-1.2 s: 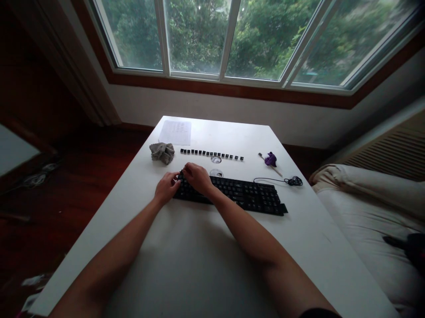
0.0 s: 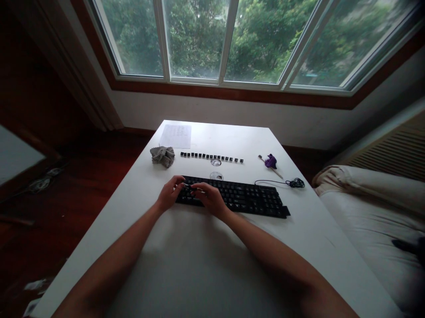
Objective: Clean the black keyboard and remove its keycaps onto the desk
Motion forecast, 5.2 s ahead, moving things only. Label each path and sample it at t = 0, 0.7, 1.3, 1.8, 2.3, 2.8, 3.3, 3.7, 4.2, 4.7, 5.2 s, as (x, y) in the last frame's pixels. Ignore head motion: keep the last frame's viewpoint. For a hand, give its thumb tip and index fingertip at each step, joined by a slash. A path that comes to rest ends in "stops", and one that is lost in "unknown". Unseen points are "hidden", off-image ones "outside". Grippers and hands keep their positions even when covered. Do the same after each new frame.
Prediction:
wire keycap puller: (191, 188) (189, 198) (185, 203) (185, 203) (185, 203) (185, 203) (184, 203) (184, 203) (185, 201) (199, 169) (188, 169)
black keycap: (183, 184) (174, 172) (179, 156) (175, 159) stops
left hand: (183, 184)/(184, 180) (177, 175)/(175, 170) (180, 159)/(182, 156) (176, 161)/(178, 158) (176, 161)/(177, 158) (175, 160)/(177, 158) (175, 161)/(176, 158) (175, 160)/(177, 158) (172, 159)/(174, 154) (180, 176)/(183, 175) (181, 177)/(183, 175)
right hand: (196, 193)/(192, 188) (193, 207)/(186, 205) (187, 214)/(183, 212) (188, 214)/(184, 211) (188, 214)/(184, 211) (188, 214)/(184, 212) (190, 212)/(183, 209) (190, 212)/(183, 209) (191, 207)/(184, 205) (201, 167)/(199, 164) (188, 166)/(187, 164)

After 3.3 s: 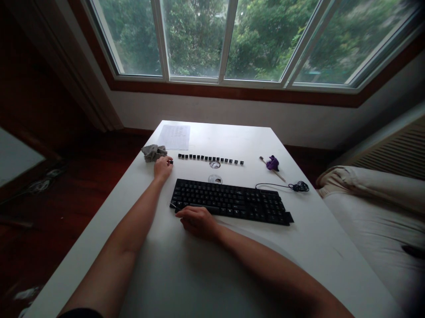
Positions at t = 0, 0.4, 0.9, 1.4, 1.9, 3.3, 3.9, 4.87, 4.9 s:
wire keycap puller: (177, 211) (178, 211) (179, 209) (194, 174) (183, 173) (194, 181) (195, 175) stops
left hand: (170, 164)/(172, 160) (171, 163)/(173, 160) (167, 162)/(170, 157) (175, 180)/(179, 179) (176, 182)/(179, 179) (185, 185)/(188, 181) (185, 177)/(189, 175) (187, 175)/(192, 174) (188, 175)/(192, 174)
right hand: (183, 221)/(176, 218) (184, 221)/(176, 218) (185, 216)/(177, 213) (196, 172)/(193, 168) (183, 171)/(182, 168) (198, 181)/(199, 181) (197, 177)/(198, 177) (200, 174)/(201, 175) (200, 174)/(201, 175)

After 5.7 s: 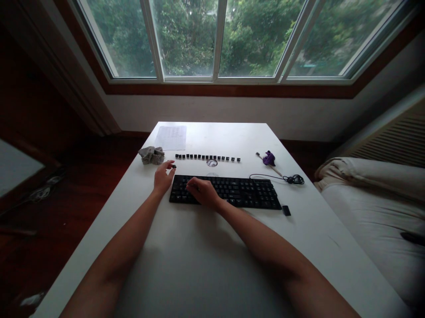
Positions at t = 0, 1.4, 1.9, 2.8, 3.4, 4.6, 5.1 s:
wire keycap puller: (189, 185) (170, 217) (170, 213) (188, 169) (182, 169) (194, 185) (197, 185)
left hand: (174, 169)/(175, 162) (174, 164)/(177, 159) (171, 164)/(172, 161) (173, 179)/(176, 176) (177, 182)/(179, 178) (186, 190)/(191, 183) (187, 187)/(192, 185)
right hand: (188, 188)/(188, 188) (176, 219)/(175, 218) (175, 212)/(175, 211) (187, 167)/(189, 168) (181, 166)/(182, 167) (199, 187)/(197, 184) (201, 187)/(199, 185)

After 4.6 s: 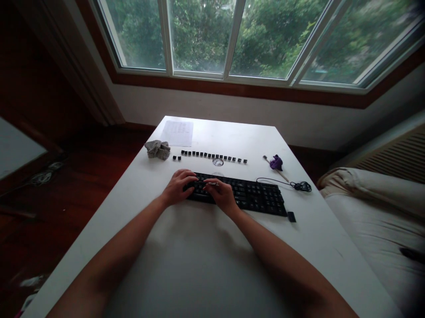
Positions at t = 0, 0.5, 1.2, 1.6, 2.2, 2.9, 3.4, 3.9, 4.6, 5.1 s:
wire keycap puller: (202, 184) (205, 184) (203, 191) (189, 213) (191, 215) (191, 215) (208, 183) (202, 164) (196, 171) (209, 172)
black keycap: hidden (198, 182) (190, 177) (179, 163) (185, 158) stops
left hand: (193, 188)/(198, 181) (194, 185)/(199, 183) (189, 178)/(193, 177) (179, 165)/(180, 159) (186, 159)/(189, 157) (185, 160)/(189, 157) (185, 171)/(188, 168) stops
right hand: (207, 186)/(205, 183) (209, 186)/(207, 183) (205, 194)/(203, 190) (195, 215)/(189, 212) (197, 217)/(191, 215) (196, 217)/(192, 215) (209, 180)/(208, 183) (202, 161)/(201, 162) (196, 172)/(195, 174) (212, 173)/(212, 174)

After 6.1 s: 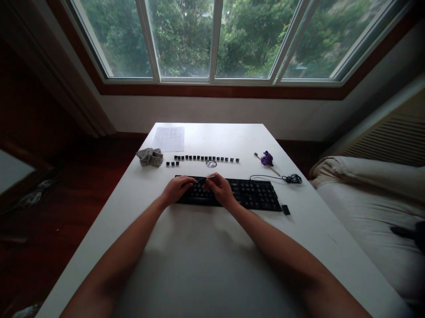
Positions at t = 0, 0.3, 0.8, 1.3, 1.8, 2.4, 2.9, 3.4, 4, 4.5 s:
wire keycap puller: (203, 181) (201, 179) (200, 181) (201, 176) (186, 202) (186, 206) (186, 206) (189, 201) (195, 167) (190, 170)
black keycap: hidden (193, 180) (191, 180) (186, 174) (181, 161) stops
left hand: (192, 184)/(196, 183) (192, 183)/(196, 180) (190, 181)/(193, 175) (183, 176)/(188, 171) (182, 163)/(185, 160) (184, 163)/(186, 161) (182, 164)/(184, 161) (177, 170)/(179, 165) (180, 175)/(183, 173) (180, 175)/(183, 173)
right hand: (207, 180)/(208, 180) (204, 182)/(205, 181) (206, 181)/(206, 180) (207, 178)/(206, 176) (191, 203)/(189, 202) (192, 203)/(189, 203) (192, 203)/(189, 204) (195, 197)/(194, 197) (195, 163)/(196, 164) (190, 173)/(191, 173)

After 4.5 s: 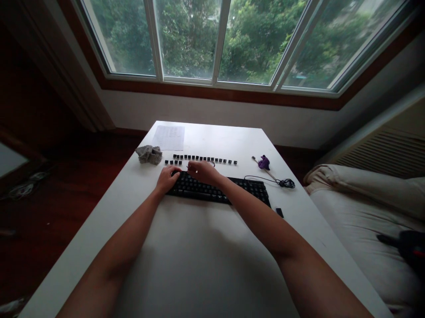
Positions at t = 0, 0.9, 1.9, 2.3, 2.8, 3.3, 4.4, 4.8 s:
wire keycap puller: (189, 169) (200, 173) (199, 175) (202, 177) (187, 198) (183, 207) stops
black keycap: hidden hidden (191, 173) (188, 171) (186, 168) (187, 163) (193, 162) (183, 161)
left hand: (179, 173)/(181, 172) (189, 177)/(194, 172) (189, 176)/(194, 174) (186, 175)/(190, 172) (185, 172)/(188, 166) (186, 166)/(190, 163) (193, 164)/(196, 160) (182, 160)/(185, 155)
right hand: (189, 171)/(190, 172) (203, 174)/(205, 173) (204, 179)/(205, 179) (206, 179)/(205, 179) (192, 202)/(190, 201) (190, 210)/(187, 208) stops

